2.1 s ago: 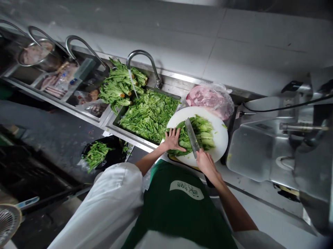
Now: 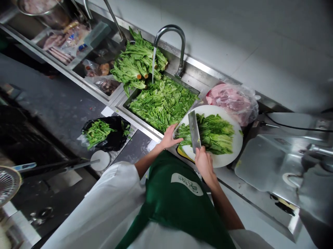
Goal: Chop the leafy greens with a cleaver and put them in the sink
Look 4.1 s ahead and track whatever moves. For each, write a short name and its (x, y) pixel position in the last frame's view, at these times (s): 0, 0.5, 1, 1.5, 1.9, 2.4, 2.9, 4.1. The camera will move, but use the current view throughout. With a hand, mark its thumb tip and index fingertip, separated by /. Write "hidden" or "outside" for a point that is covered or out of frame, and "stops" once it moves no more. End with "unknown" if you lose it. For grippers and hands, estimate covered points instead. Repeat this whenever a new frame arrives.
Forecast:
steel cleaver with black handle: (195, 133) (188, 133) (191, 137) (213, 147) (231, 169) (221, 151) hidden (204, 132)
bunch of leafy greens: (207, 134) (204, 131) (193, 130) (193, 130) (211, 134) (214, 131) (212, 128) (177, 100)
trimmed lettuce stem ends: hidden (182, 141) (125, 140) hidden hidden hidden hidden hidden
left hand: (183, 140)/(178, 124) (186, 146)/(186, 138) (130, 135)/(129, 137) (123, 110)/(121, 109) (196, 147)/(205, 134) (172, 115)/(171, 109) (200, 145)/(209, 132) (175, 102)/(178, 100)
right hand: (197, 149)/(199, 151) (189, 147)/(191, 147) (192, 147)/(198, 150) (207, 159)/(211, 162) (224, 178)/(225, 181) (213, 160)/(214, 157) unknown

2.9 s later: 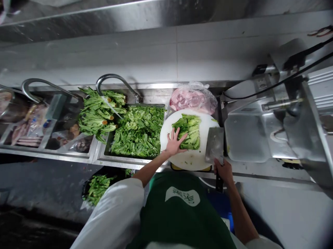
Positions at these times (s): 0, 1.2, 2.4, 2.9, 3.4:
steel cleaver with black handle: hidden (180, 142) (164, 139) (138, 129) hidden
bunch of leafy greens: (187, 131) (146, 124) hidden hidden hidden
left hand: (187, 153)/(187, 136) (144, 127)/(147, 124) (119, 149)/(121, 146) unknown

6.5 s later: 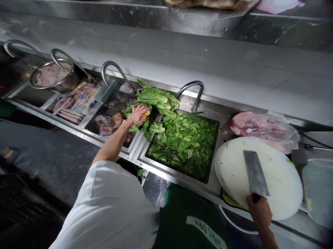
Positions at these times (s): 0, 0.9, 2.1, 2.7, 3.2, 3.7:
steel cleaver with black handle: (256, 176) (311, 206) outside stops
bunch of long lettuce heads: (145, 118) (231, 165) (262, 185) (271, 189) (246, 176) (228, 164)
left hand: (148, 118)/(151, 109) (270, 188)/(277, 185) (282, 165)/(259, 140) (297, 177)/(282, 162) (265, 190)/(259, 180) (236, 191)/(244, 185)
right hand: (250, 195)/(258, 199) (303, 228)/(296, 227) (298, 198)/(283, 179) (307, 177)/(292, 167) (309, 173)/(297, 168) (253, 189)/(246, 182)

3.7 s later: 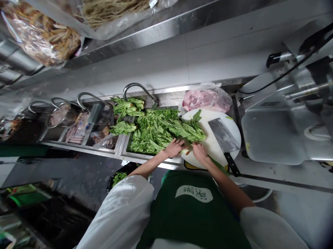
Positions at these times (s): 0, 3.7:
left hand: (180, 154)/(187, 147) (177, 127)/(177, 118)
right hand: (195, 149)/(194, 146) (213, 118)/(214, 117)

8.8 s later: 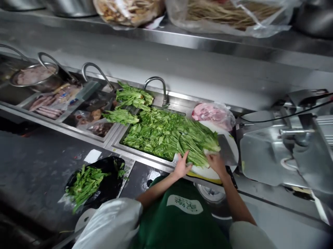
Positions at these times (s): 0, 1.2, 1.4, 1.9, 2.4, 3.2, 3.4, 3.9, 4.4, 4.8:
steel cleaver with black handle: (227, 154) (227, 154) (227, 154) (227, 154) (227, 154) (233, 153) (236, 156) (233, 155) (234, 155) (221, 146)
bunch of long lettuce heads: (194, 140) (196, 137) (196, 139) (200, 143) (199, 142) (200, 143) (204, 143) (202, 143) (197, 138) (199, 141)
left hand: (193, 165)/(188, 151) (202, 144)/(190, 132) (202, 147)/(191, 132) (205, 151)/(201, 134) (211, 146)/(205, 128) (219, 146)/(213, 131) (225, 140)/(216, 125) (204, 158)/(202, 138) (199, 144)/(195, 127) (203, 149)/(195, 134)

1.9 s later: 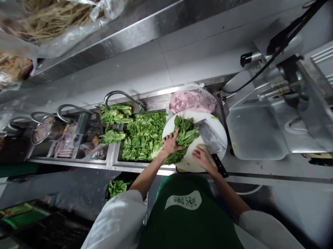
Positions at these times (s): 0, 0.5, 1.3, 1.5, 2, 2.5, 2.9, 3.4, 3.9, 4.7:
steel cleaver with black handle: (211, 141) (211, 141) (216, 139) (221, 141) (219, 140) (219, 140) (200, 137) (188, 134) (192, 129) (189, 130)
bunch of long lettuce heads: (178, 140) (177, 139) (179, 140) (181, 140) (180, 140) (176, 135) (178, 138) (178, 137) (178, 144) (175, 149)
left hand: (185, 147)/(178, 130) (191, 139)/(180, 122) (199, 136)/(191, 121) (200, 130)/(190, 114) (186, 155)/(177, 136) (180, 141)/(171, 124) (185, 145)/(172, 133) (185, 145)/(172, 133) (181, 156)/(176, 136) (180, 160)/(177, 140)
right hand: (194, 153)/(194, 146) (195, 140)/(194, 137) (223, 160)/(224, 150) (223, 158)/(224, 157) (223, 157)/(223, 157) (222, 156)/(224, 157) (207, 159)/(207, 155) (194, 149)/(193, 147) (207, 146)/(207, 144) (199, 137)/(201, 138)

